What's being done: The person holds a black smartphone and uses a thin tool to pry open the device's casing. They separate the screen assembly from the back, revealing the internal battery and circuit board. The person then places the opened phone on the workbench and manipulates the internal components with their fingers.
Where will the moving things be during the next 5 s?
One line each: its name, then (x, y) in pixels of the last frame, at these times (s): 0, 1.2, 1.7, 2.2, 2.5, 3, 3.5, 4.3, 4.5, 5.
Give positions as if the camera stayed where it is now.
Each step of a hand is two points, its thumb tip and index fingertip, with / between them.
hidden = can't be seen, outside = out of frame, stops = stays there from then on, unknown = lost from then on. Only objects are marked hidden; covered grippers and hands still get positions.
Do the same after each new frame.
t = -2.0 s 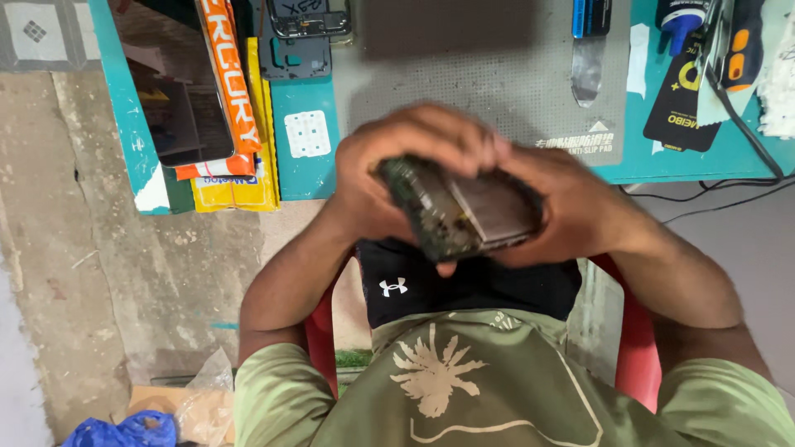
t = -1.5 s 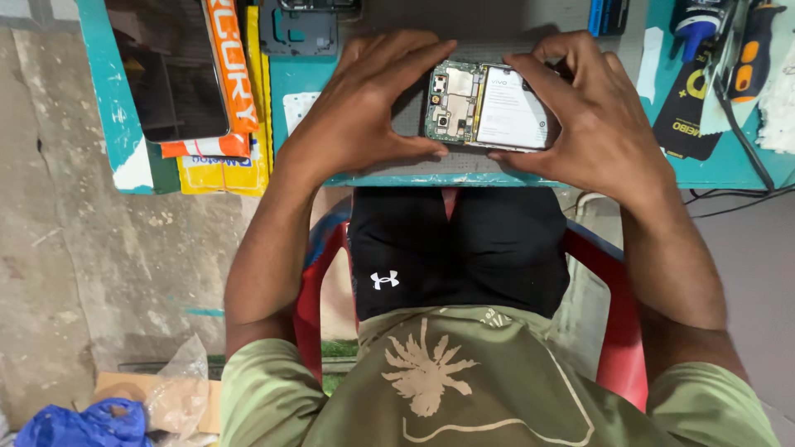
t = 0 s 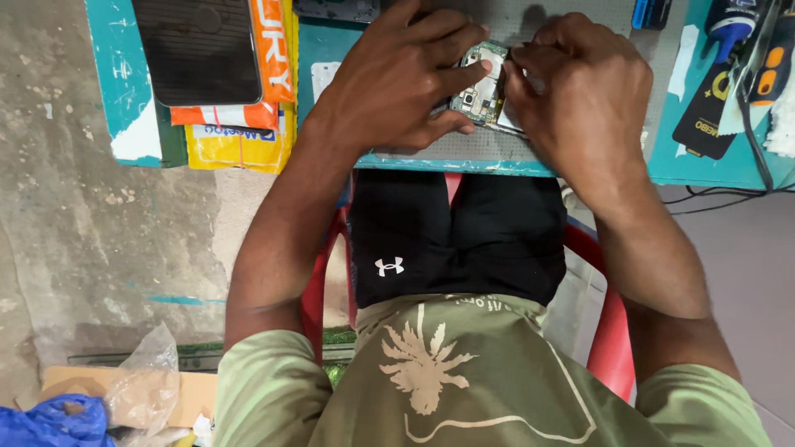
opened smartphone with exposed battery: (499, 91) (535, 92) (524, 99) (499, 95) (491, 89) (492, 87) (531, 94) (524, 102) stops
left hand: (455, 137)/(473, 71) (461, 133)/(475, 73) (469, 141)/(472, 75) (467, 137)/(464, 78) (486, 133)/(465, 71) (477, 115)/(469, 65) (485, 133)/(470, 65) stops
right hand: (518, 70)/(520, 58) (516, 84)/(523, 74) (526, 70)/(524, 60) (510, 72)/(518, 64) (522, 69)/(523, 68) (509, 72)/(515, 67) (512, 54)/(515, 50) (487, 64)/(501, 50) (476, 66)/(499, 52) (479, 63)/(490, 56)

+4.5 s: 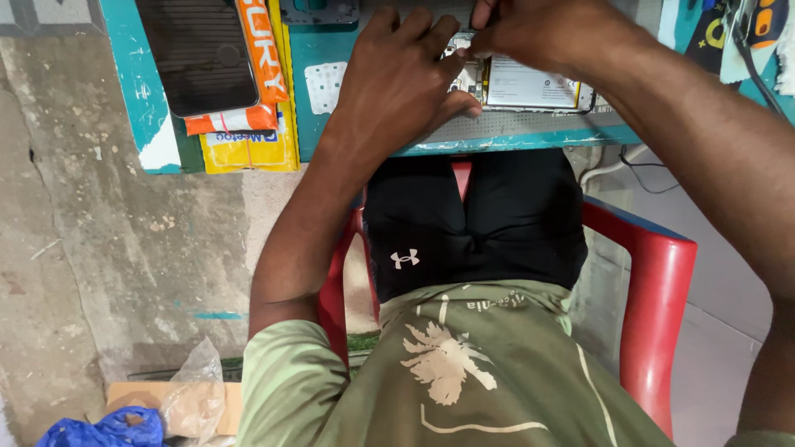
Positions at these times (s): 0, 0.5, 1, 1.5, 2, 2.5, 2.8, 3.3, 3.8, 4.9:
opened smartphone with exposed battery: (512, 76) (511, 81) (510, 76) (496, 63) (505, 69) (504, 66) (493, 69) stops
left hand: (474, 115)/(457, 48) (477, 114)/(446, 57) (474, 112)/(449, 52) (460, 111)/(447, 51) (474, 112)/(459, 25) (472, 107)/(461, 35) (473, 106)/(459, 33) (474, 110)/(451, 41) (474, 114)/(453, 43) (472, 113)/(452, 49)
right hand: (461, 49)/(482, 33) (464, 47)/(475, 39) (472, 39)/(483, 42) (504, 129)/(505, 18) (510, 127)/(530, 29) (503, 130)/(524, 40) (479, 138)/(472, 37) (479, 132)/(479, 39) (481, 114)/(477, 41) (489, 118)/(485, 55)

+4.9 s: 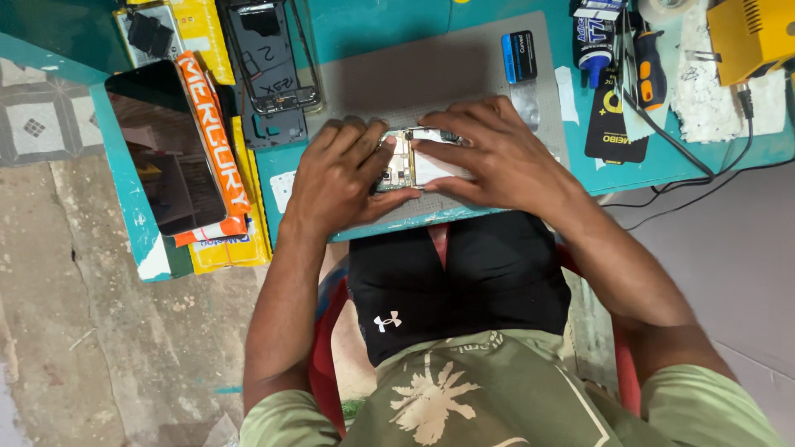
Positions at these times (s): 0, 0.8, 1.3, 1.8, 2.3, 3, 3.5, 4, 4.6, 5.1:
opened smartphone with exposed battery: (427, 159) (423, 157) (425, 155) (425, 158) (433, 162) (429, 150) (428, 145) stops
right hand: (431, 194)/(416, 146) (448, 197)/(451, 117) (449, 196)/(457, 124) (451, 199)/(454, 139) (460, 197)/(457, 138) (452, 187)/(450, 131) (451, 185)/(447, 127) stops

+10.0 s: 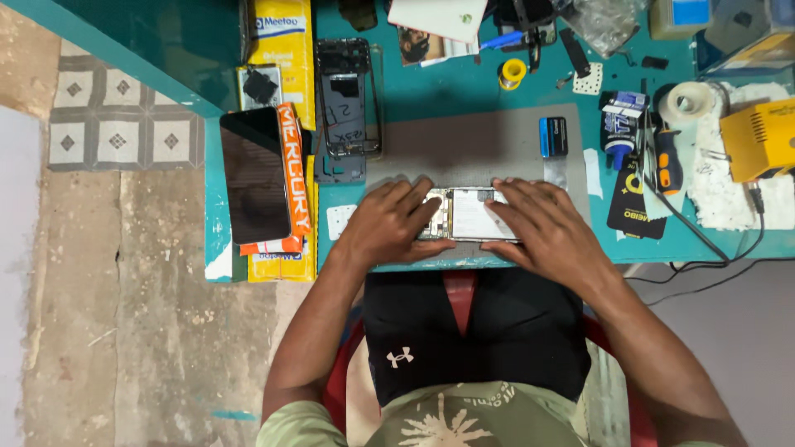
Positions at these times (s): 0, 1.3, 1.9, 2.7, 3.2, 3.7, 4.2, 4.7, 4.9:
opened smartphone with exposed battery: (466, 214) (466, 215) (471, 217) (493, 202) (482, 216) (477, 222) stops
left hand: (450, 246)/(433, 204) (450, 247)/(432, 203) (454, 247)/(436, 204) (473, 228)/(465, 178) (452, 199)/(465, 202) (460, 204)/(467, 203) (464, 209)/(467, 202) (460, 208)/(464, 201) (463, 214)/(462, 204)
right hand: (488, 247)/(491, 202) (489, 250)/(491, 203) (485, 257)/(491, 194) (495, 245)/(512, 183) (490, 252)/(498, 199) stops

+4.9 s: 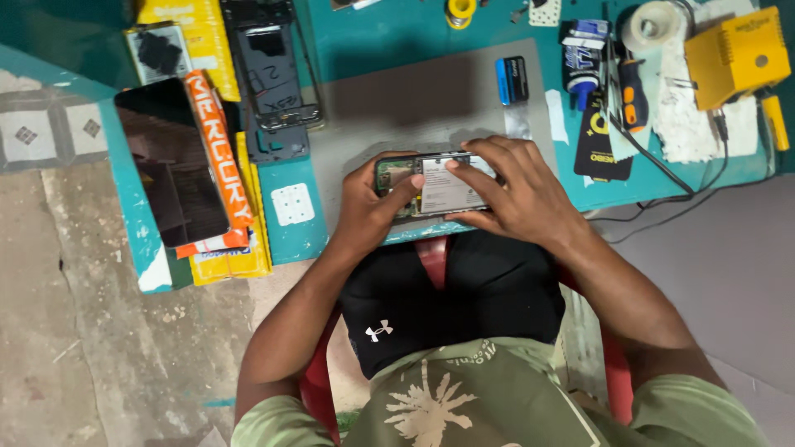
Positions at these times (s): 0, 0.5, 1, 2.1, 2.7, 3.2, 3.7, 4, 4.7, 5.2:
opened smartphone with exposed battery: (434, 185) (437, 186) (437, 186) (439, 189) (440, 190) (517, 373) (503, 403) (538, 347) (440, 171) (430, 171)
left hand: (420, 178)/(419, 165) (418, 172)/(422, 168) (421, 171)/(422, 167) (418, 170)/(420, 176) (412, 179)/(421, 177) (451, 366)/(478, 329) (476, 427)/(495, 383) (451, 337)/(476, 306) (395, 151)/(407, 147) (388, 143)/(408, 156)
right hand: (452, 220)/(451, 161) (452, 222)/(451, 161) (456, 221)/(453, 163) (457, 225)/(449, 170) (457, 227)/(459, 169) (545, 205)/(552, 132) (492, 204)/(514, 151) (498, 192)/(508, 149) (497, 156)/(510, 127) (423, 215)/(409, 141)

